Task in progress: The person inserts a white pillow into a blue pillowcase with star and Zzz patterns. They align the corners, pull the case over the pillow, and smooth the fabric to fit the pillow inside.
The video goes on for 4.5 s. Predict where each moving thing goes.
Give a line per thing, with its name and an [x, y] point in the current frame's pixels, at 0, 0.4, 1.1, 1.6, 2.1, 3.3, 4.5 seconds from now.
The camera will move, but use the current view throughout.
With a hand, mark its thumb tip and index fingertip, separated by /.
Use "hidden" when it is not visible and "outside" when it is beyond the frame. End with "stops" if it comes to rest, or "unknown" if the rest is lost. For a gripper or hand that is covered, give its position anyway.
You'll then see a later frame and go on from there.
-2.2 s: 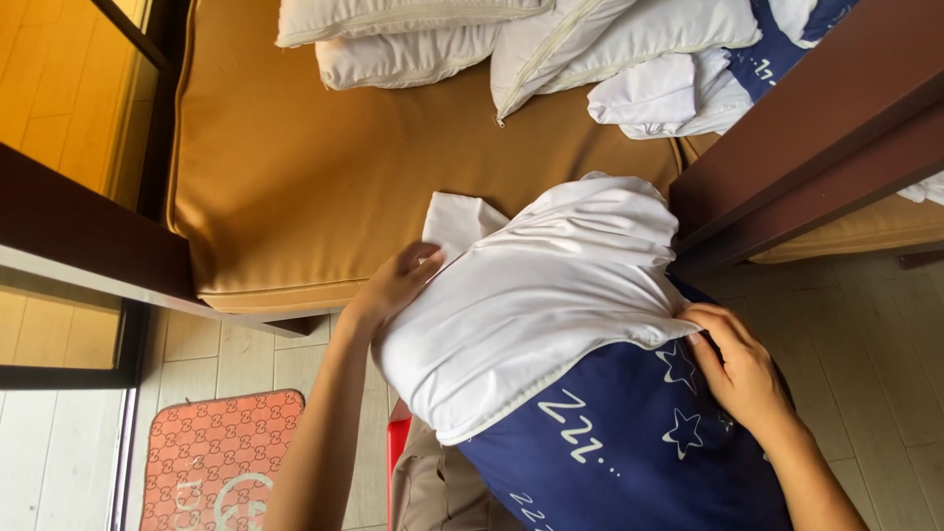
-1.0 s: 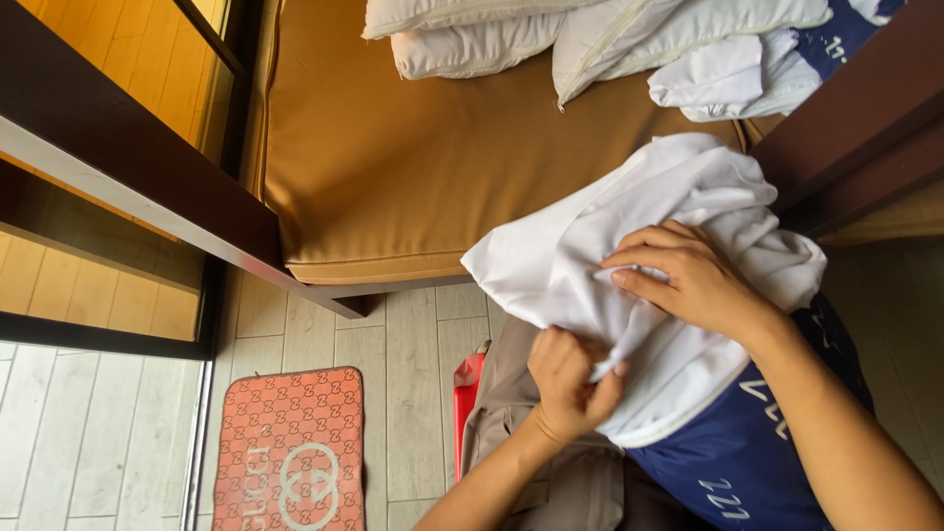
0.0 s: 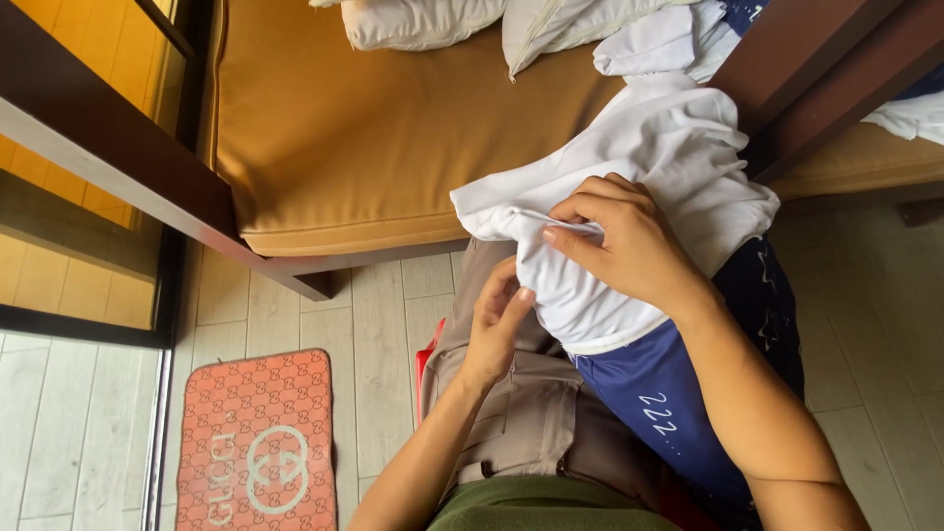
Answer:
white pillow cover: [619, 207] [611, 203] [593, 216] [589, 210] [598, 221] [591, 234] [593, 242]
left hand: [532, 286]/[529, 254] [552, 277]/[524, 262] [531, 269]/[524, 247] [517, 280]/[517, 281] [583, 354]/[579, 361] [492, 315]/[500, 265] [538, 261]/[514, 246]
right hand: [548, 231]/[550, 222] [520, 304]/[524, 310] [567, 179]/[548, 177] [539, 187]/[545, 189] [567, 145]/[571, 153] [520, 243]/[513, 249] [529, 194]/[515, 194]

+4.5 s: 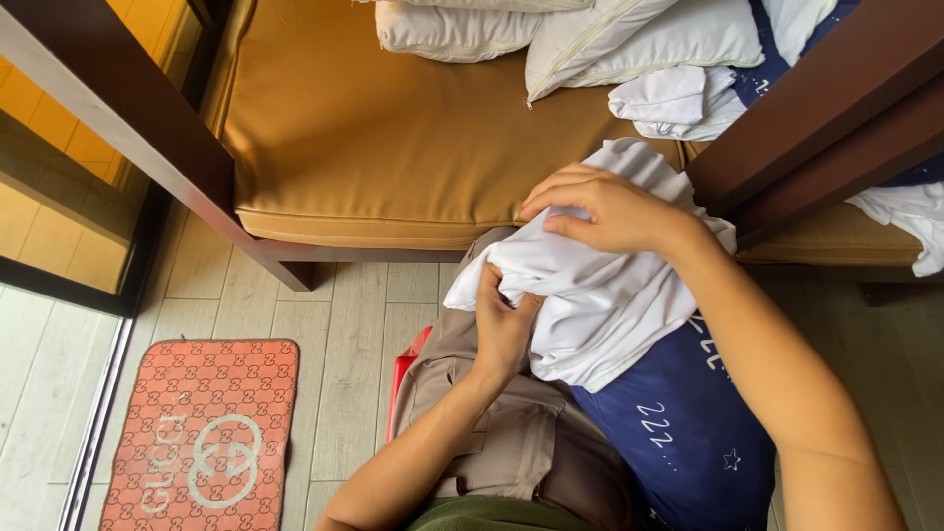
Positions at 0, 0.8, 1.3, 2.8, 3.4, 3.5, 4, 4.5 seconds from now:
white pillow cover: [597, 273] [572, 264] [585, 251] [620, 254] [616, 257] [616, 257] [607, 263] [617, 260]
blue pillow with star and Zzz pattern: [686, 420] [652, 395] [652, 389] [662, 409] stops
left hand: [540, 283]/[518, 264] [509, 335]/[493, 337] [508, 312]/[475, 297] [531, 294]/[513, 282] [521, 296]/[511, 273] [519, 295]/[509, 283] [544, 370]/[535, 361] [522, 316]/[510, 315]
right hand: [545, 217]/[532, 215] [515, 216]/[526, 224] [503, 261]/[507, 277] [541, 301]/[544, 309] [566, 254]/[552, 236] [565, 248]/[555, 243] [572, 226]/[571, 230] [561, 240]/[555, 240]

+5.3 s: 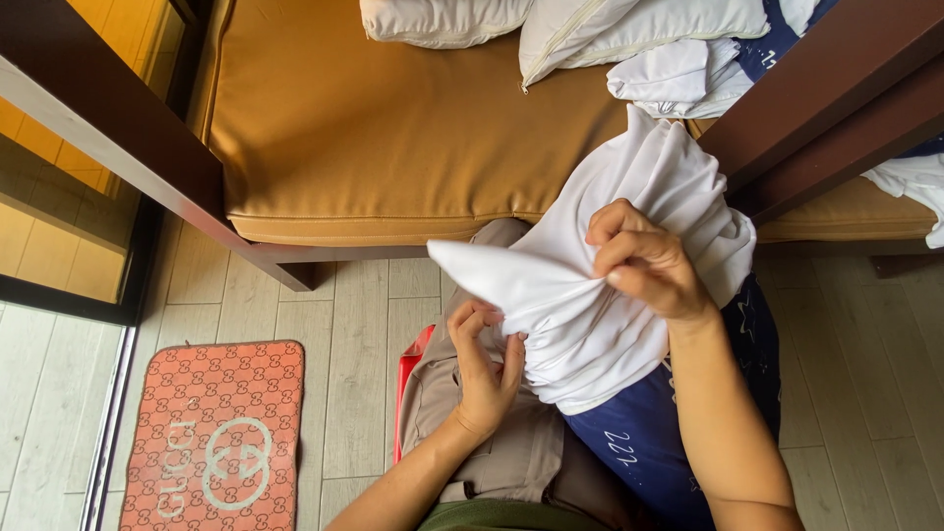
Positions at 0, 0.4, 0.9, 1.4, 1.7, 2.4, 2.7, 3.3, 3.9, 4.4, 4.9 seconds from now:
white pillow cover: [619, 258] [612, 263] [611, 263] [603, 267] [607, 265] [607, 265] [603, 265] [589, 252] [584, 249] [599, 260] [595, 258]
blue pillow with star and Zzz pattern: [671, 420] [670, 421] [670, 421] [669, 415] [666, 415] [666, 416] [668, 417] [676, 398] [671, 395] [679, 420] [673, 395]
left hand: [514, 330]/[497, 322] [525, 358]/[525, 363] [502, 340]/[502, 330] [498, 364]/[499, 357] [500, 368]/[506, 361] [515, 383]/[513, 376] [493, 364]/[487, 360] [512, 307]/[484, 285] [465, 273]/[472, 283] [464, 272]/[456, 298] [578, 354]/[576, 315]
right hand: [602, 274]/[593, 281] [554, 293]/[535, 272] [566, 309]/[553, 307] [532, 302]/[568, 302] [539, 287]/[549, 277] [545, 301]/[545, 302] [517, 288]/[552, 296] [615, 314]/[600, 277] [573, 313]/[588, 292] [666, 354]/[652, 334] [717, 233]/[706, 239]

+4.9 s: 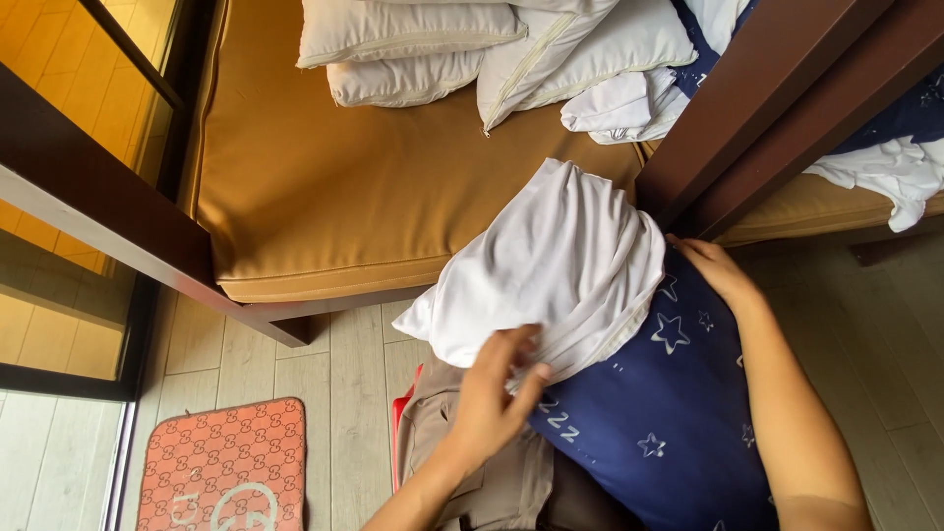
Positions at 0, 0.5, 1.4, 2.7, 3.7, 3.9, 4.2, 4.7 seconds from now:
white pillow cover: [546, 273] [630, 122] [456, 215] [479, 233] [493, 231] [495, 229] [486, 226] [484, 230]
blue pillow with star and Zzz pattern: [656, 398] [782, 232] [641, 326] [664, 349] [650, 357] [659, 366] stops
left hand: [541, 363]/[536, 328] [612, 298]/[598, 234] [489, 337]/[488, 312] [512, 336]/[504, 331] [496, 311]/[482, 307] [510, 244]/[490, 219] [553, 230]/[546, 230] [591, 224]/[579, 213]
right hand: [670, 238]/[664, 245] [814, 101]/[863, 99] [567, 294]/[567, 280] [503, 347]/[504, 301] [575, 241]/[614, 196] [571, 250]/[620, 195] [578, 247]/[624, 190] [588, 250]/[633, 175]

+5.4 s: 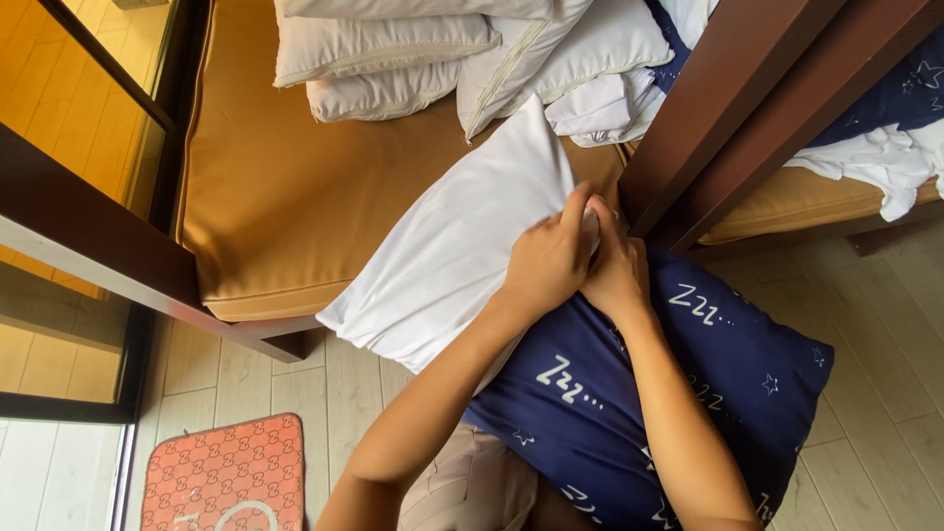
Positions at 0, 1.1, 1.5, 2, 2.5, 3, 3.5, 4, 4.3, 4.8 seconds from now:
white pillow cover: [460, 243] [511, 238] [509, 253] [482, 243] [491, 245] [489, 240] [493, 248] [505, 245] [501, 244] [495, 244]
blue pillow with star and Zzz pattern: [646, 383] [635, 380] [646, 384] [629, 365] [632, 361] [632, 360] [620, 369] [624, 370] [625, 369] [629, 364]
left hand: [591, 237]/[587, 209] [446, 323]/[445, 324] [468, 359]/[469, 360] [433, 343]/[432, 331] [383, 302]/[403, 305] [433, 315]/[417, 301] [418, 316]/[413, 292] [413, 297]/[412, 306] [424, 325]/[420, 329] [394, 324]/[394, 323]
right hand: [569, 249]/[591, 189] [608, 229]/[627, 197] [606, 227]/[615, 195] [475, 330]/[428, 319] [457, 329]/[457, 328] [447, 329]/[450, 323] [405, 278]/[407, 279] [413, 287]/[418, 291] [417, 285]/[413, 280] [414, 291]/[409, 288]

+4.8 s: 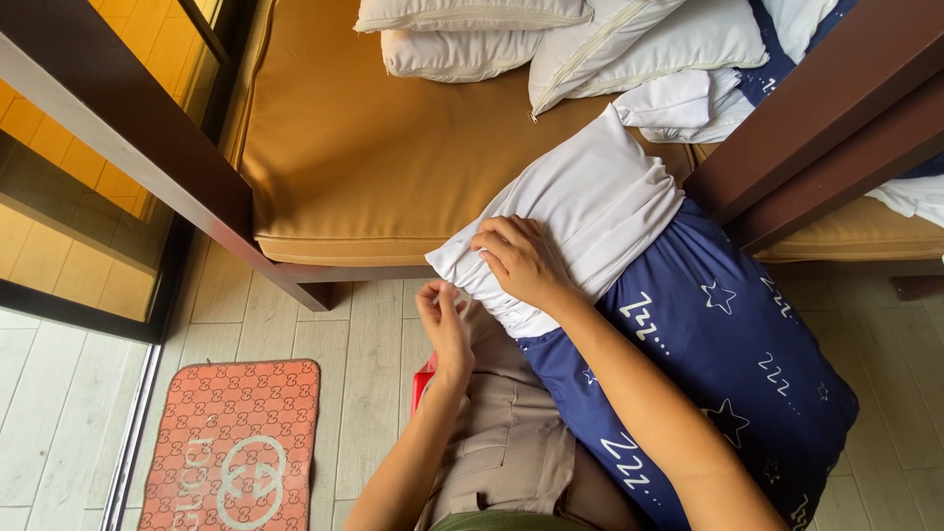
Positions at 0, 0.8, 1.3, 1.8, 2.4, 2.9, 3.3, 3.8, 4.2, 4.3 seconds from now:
white pillow cover: [568, 221] [572, 222] [575, 220] [581, 228] [627, 249] [563, 236] [589, 220] [652, 55] [550, 185] [547, 182]
blue pillow with star and Zzz pattern: [690, 361] [689, 365] [692, 365] [698, 370] [729, 404] [717, 385] [715, 371] [874, 161] [712, 326] [721, 318]
left hand: [450, 285]/[449, 285] [461, 278]/[449, 276] [466, 278]/[466, 283] [465, 260]/[468, 261] [466, 257]/[473, 258] [450, 268]/[431, 254] [590, 326]/[582, 294] [624, 328]/[607, 267] [595, 306]/[592, 261] [597, 313]/[610, 274]
right hand: [481, 254]/[477, 250] [486, 278]/[488, 283] [488, 275]/[478, 277] [557, 325]/[559, 316] [607, 400]/[630, 399] [760, 254]/[772, 238] [777, 250]/[799, 261] [807, 201]/[829, 205] [579, 362]/[576, 355] [579, 367]/[582, 363]

